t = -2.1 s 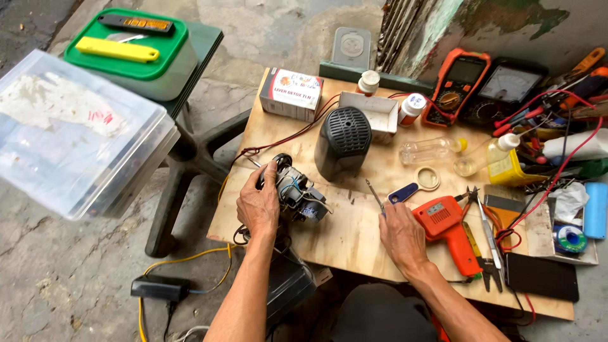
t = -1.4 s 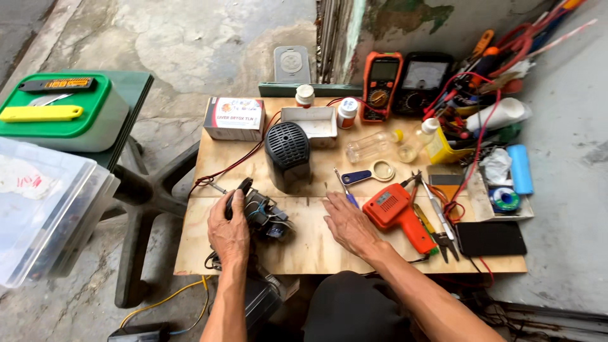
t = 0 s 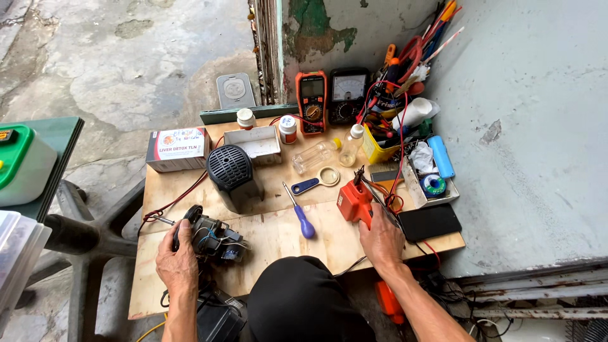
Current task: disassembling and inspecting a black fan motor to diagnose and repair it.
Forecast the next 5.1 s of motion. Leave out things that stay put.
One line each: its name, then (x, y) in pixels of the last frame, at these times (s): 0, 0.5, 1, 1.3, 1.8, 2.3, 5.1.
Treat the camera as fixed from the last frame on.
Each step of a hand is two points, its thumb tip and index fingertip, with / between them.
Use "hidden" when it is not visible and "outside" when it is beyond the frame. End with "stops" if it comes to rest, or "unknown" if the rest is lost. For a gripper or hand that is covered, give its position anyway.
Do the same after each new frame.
black fan motor with base and cord: (211, 244) (210, 243) (212, 244) (212, 241) (212, 243) (210, 243) (203, 258)
orange soldering gun: (357, 205) (355, 201) (357, 205) (358, 202) (388, 298) (390, 307) (395, 291)
left hand: (185, 222)/(183, 221) (184, 221)/(183, 222) (185, 224)/(185, 224) (188, 221)/(187, 220) (189, 223)/(185, 221) (188, 223)/(185, 223) (192, 235)/(163, 237)
right hand: (361, 223)/(371, 208) (360, 215)/(369, 198) (361, 224)/(358, 221) (362, 216)/(362, 225) (392, 324)/(396, 331) (391, 330)/(396, 330) unknown

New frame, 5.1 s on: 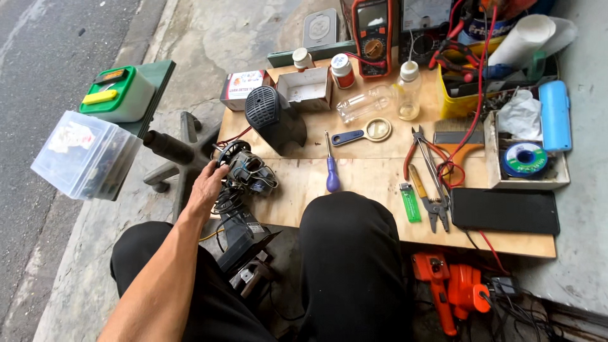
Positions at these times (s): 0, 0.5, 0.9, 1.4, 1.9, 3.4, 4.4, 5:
black fan motor with base and cord: (239, 185) (237, 185) (232, 184) (223, 197) (221, 204) (207, 215) (217, 204) (219, 205)
left hand: (227, 164)/(215, 162) (236, 180)/(215, 160) (240, 194)/(208, 164) (227, 204)/(195, 184) (214, 214)/(205, 214) (157, 230)/(162, 238) (220, 205)/(203, 206) (226, 220)/(207, 207)

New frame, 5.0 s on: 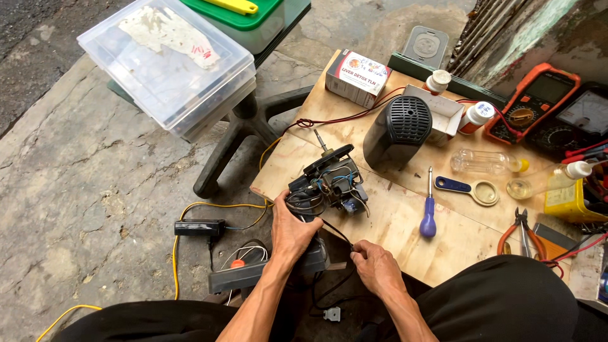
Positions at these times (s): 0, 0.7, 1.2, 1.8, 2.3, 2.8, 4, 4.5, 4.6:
black fan motor with base and cord: (310, 198) (335, 217) (346, 229) (337, 235) (334, 235) (338, 240) (340, 250) (345, 247) (344, 245)
left hand: (319, 220)/(288, 190) (337, 245)/(309, 199) (344, 261)/(319, 205) (342, 263)/(312, 210) (345, 260)/(311, 213) (331, 257)/(308, 207) (314, 230)/(327, 223) (340, 248)/(339, 220) (325, 232)/(330, 218)
right hand: (354, 252)/(353, 254) (387, 191)/(397, 170) (417, 186)/(391, 193) (395, 212)/(395, 189) (389, 205)/(386, 194) (392, 203)/(390, 212) (382, 214)/(379, 183) (387, 195)/(387, 188) (380, 193)/(384, 182)

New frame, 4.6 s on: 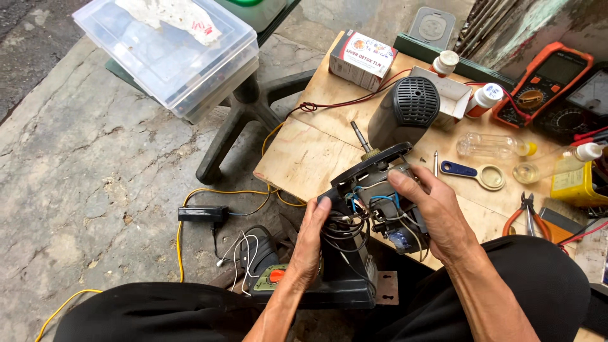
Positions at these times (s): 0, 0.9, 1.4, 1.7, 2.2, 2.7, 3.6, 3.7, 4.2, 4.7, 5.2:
black fan motor with base and cord: (350, 226) (303, 224) (308, 226) (308, 228) (305, 232) (300, 230) (297, 240) (297, 240) (296, 240) (294, 247) (268, 256)
left hand: (330, 213)/(335, 200) (263, 208)/(296, 198) (264, 209)/(303, 199) (262, 211)/(291, 199) (273, 210)/(297, 206) (279, 208)/(303, 206) (258, 210)/(278, 211) (257, 212)/(277, 212) (255, 218)/(277, 218) (254, 222)/(276, 224) (244, 231)/(267, 232)
right hand: (388, 172)/(391, 163) (313, 268)/(331, 216) (315, 264)/(338, 222) (342, 272)/(345, 230) (312, 263)/(329, 242) (313, 263)/(328, 239) (312, 273)/(322, 252) (312, 272)/(323, 252) (313, 272)/(322, 250) (300, 289)/(313, 260) (281, 271)/(287, 253)

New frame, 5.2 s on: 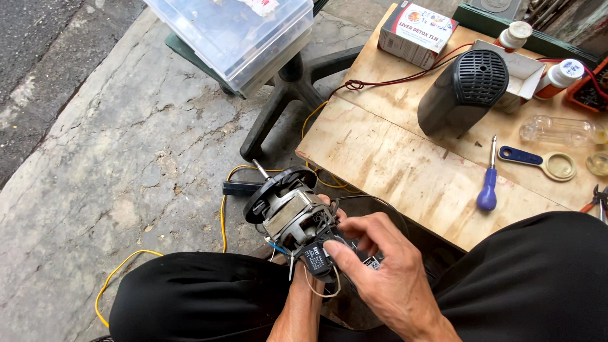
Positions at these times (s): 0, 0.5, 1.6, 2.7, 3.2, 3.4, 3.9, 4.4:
black fan motor with base and cord: (312, 234) (309, 236) (293, 229) (307, 222) (317, 218) (312, 213) (320, 205) (339, 202)
left hand: (285, 209)/(308, 211) (284, 215)/(307, 217) (254, 229)/(279, 229) (258, 228)/(284, 228) (272, 218)/(299, 221) (279, 216)/(307, 221) (301, 189)/(336, 196) (302, 184)/(335, 185)
right hand: (333, 246)/(340, 230) (329, 252)/(329, 250) (290, 274)/(281, 267) (276, 284)/(273, 272) (374, 242)/(366, 224) (371, 268)/(350, 243) (343, 255)/(343, 235) (383, 193)/(369, 191)

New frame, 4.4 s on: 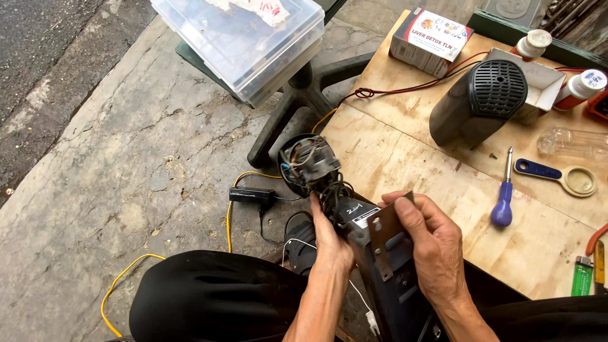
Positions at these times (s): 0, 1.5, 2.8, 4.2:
black fan motor with base and cord: (350, 211) (390, 190) (389, 189) (406, 173)
left hand: (312, 191)/(345, 192) (361, 171)/(346, 176) (321, 115)/(322, 119) (314, 141)/(314, 137)
right hand: (396, 204)/(381, 201) (445, 203)/(458, 201) (439, 201)/(451, 195) (534, 202)/(543, 175)

